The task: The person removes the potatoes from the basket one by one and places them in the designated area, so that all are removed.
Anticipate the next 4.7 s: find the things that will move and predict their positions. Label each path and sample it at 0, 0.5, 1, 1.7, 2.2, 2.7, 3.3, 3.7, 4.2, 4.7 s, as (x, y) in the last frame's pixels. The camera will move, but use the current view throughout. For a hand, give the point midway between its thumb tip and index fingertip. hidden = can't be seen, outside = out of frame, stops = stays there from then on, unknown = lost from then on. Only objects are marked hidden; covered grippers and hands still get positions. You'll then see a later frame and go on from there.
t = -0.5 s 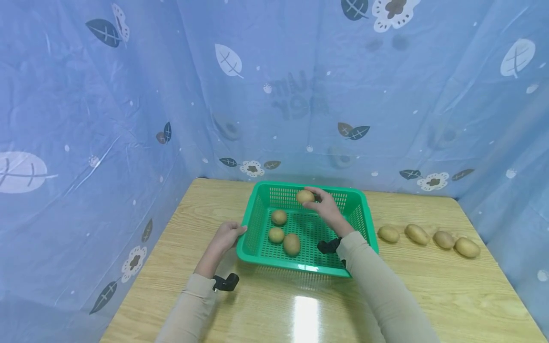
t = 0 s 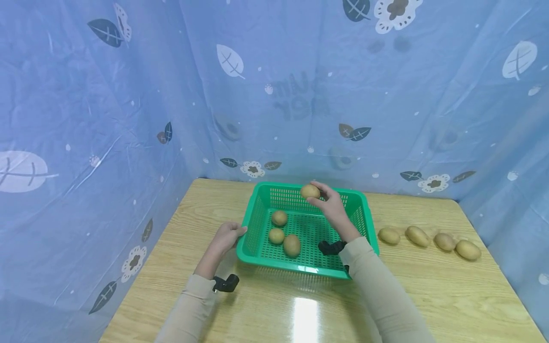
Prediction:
yellow-brown oval potato: (310, 192) (320, 188) (351, 190) (396, 212) (403, 228) (396, 247) (390, 255) stops
right hand: (310, 189) (321, 186) (354, 188) (402, 209) (408, 225) (402, 244) (395, 251) (395, 254) (396, 255) (408, 250)

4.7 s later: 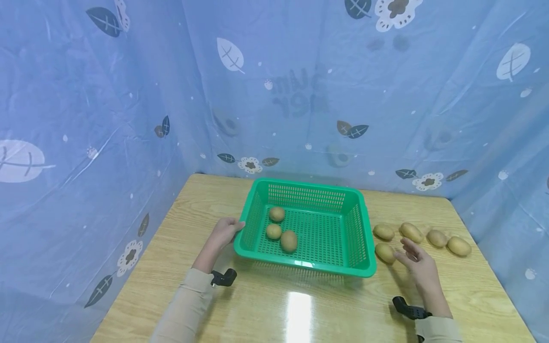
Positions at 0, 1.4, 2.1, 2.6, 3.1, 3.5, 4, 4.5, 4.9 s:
large brown potato: (289, 241) (289, 241) (289, 241) (289, 241) (290, 241) (291, 241) (291, 241) (291, 231) (294, 215)
right hand: (402, 246) (335, 194) (292, 219) (289, 234) (288, 238) (288, 240) (290, 241) (289, 232) (292, 216)

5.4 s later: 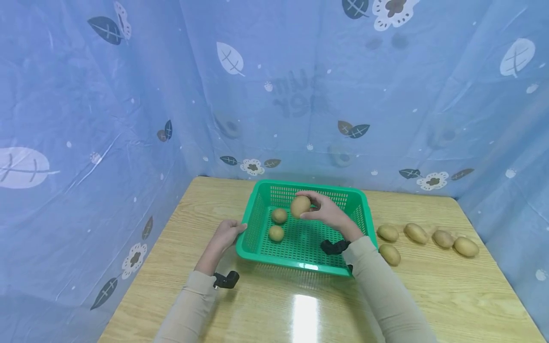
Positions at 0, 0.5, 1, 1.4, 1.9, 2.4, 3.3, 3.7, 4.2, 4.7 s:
large brown potato: (300, 207) (314, 203) (350, 203) (405, 214) (421, 244) (420, 259) stops
right hand: (299, 205) (315, 201) (353, 201) (410, 212) (428, 239) (424, 254) (426, 255) (428, 256) (444, 251) (426, 226)

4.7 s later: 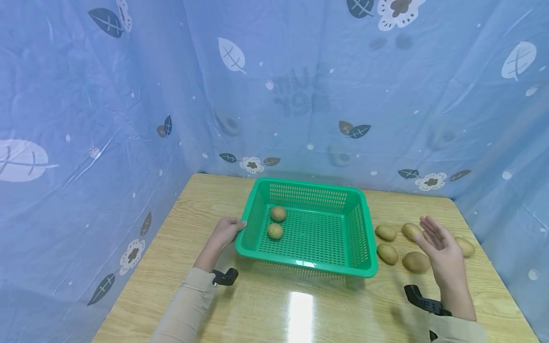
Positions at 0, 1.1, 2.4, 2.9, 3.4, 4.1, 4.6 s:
medium tan potato: (278, 213) (278, 213) (278, 213) (278, 214) (282, 207) (289, 193) (312, 188)
right hand: (425, 226) (319, 179) (279, 211) (279, 213) (282, 206) (288, 192) (311, 186)

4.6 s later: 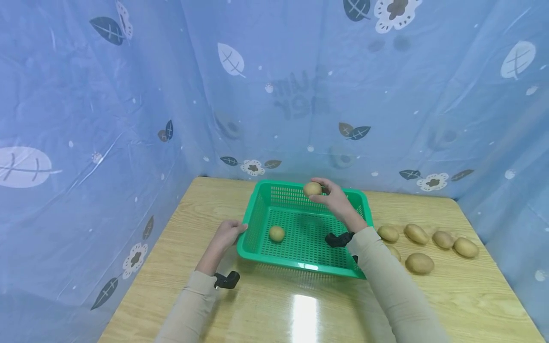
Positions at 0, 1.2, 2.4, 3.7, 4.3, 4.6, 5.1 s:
medium tan potato: (312, 190) (424, 230) (444, 264) (443, 266) stops
right hand: (312, 188) (431, 227) (452, 260) (453, 262) (457, 264) (461, 267) (467, 262)

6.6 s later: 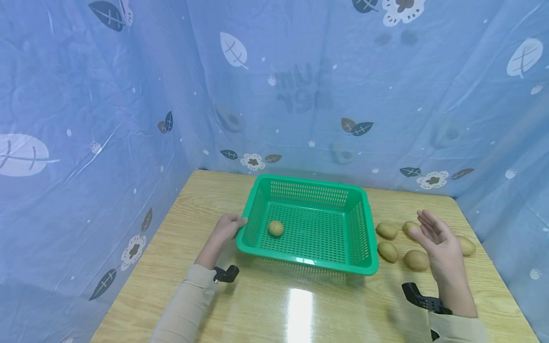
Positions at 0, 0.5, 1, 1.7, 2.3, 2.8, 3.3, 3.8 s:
right hand: (421, 221) (397, 209) (370, 198) (328, 189) (306, 185) (293, 189) (278, 207) (276, 221)

